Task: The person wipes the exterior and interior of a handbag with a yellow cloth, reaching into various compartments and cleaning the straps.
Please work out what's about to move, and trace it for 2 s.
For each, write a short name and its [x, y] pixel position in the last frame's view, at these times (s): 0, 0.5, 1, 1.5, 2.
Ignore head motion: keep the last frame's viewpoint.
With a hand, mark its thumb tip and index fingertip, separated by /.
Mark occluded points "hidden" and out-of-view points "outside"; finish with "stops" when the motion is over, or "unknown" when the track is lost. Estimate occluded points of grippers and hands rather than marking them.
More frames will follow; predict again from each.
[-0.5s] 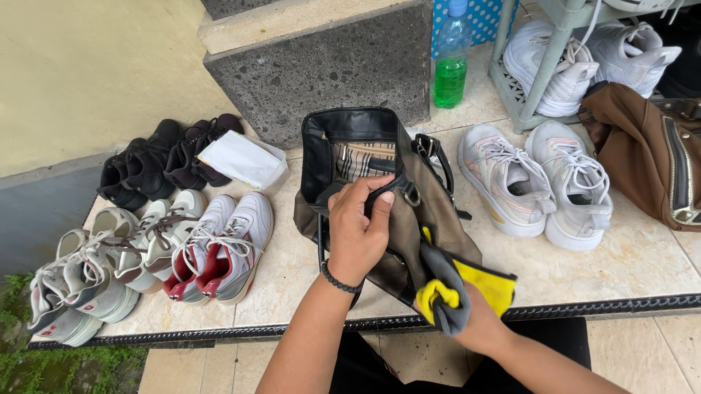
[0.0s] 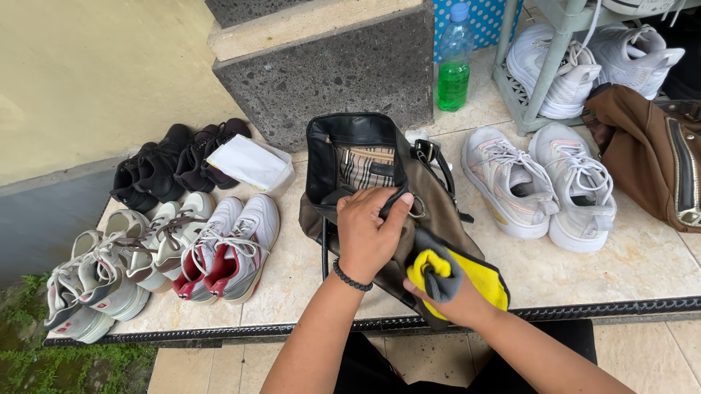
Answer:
olive-brown handbag with black trim: [386, 208] [383, 211] [364, 202] [350, 201] [340, 205]
yellow and grey cloth: [451, 276] [455, 278] [458, 300] [421, 260] [456, 231]
left hand: [408, 199]/[401, 195] [415, 206]/[411, 198] [383, 199]/[384, 194] [375, 187]/[371, 181] [362, 193]/[356, 188]
right hand: [405, 283]/[419, 276] [433, 277]/[431, 253] [444, 313]/[443, 293] [452, 255]/[447, 234] [438, 250]/[442, 233]

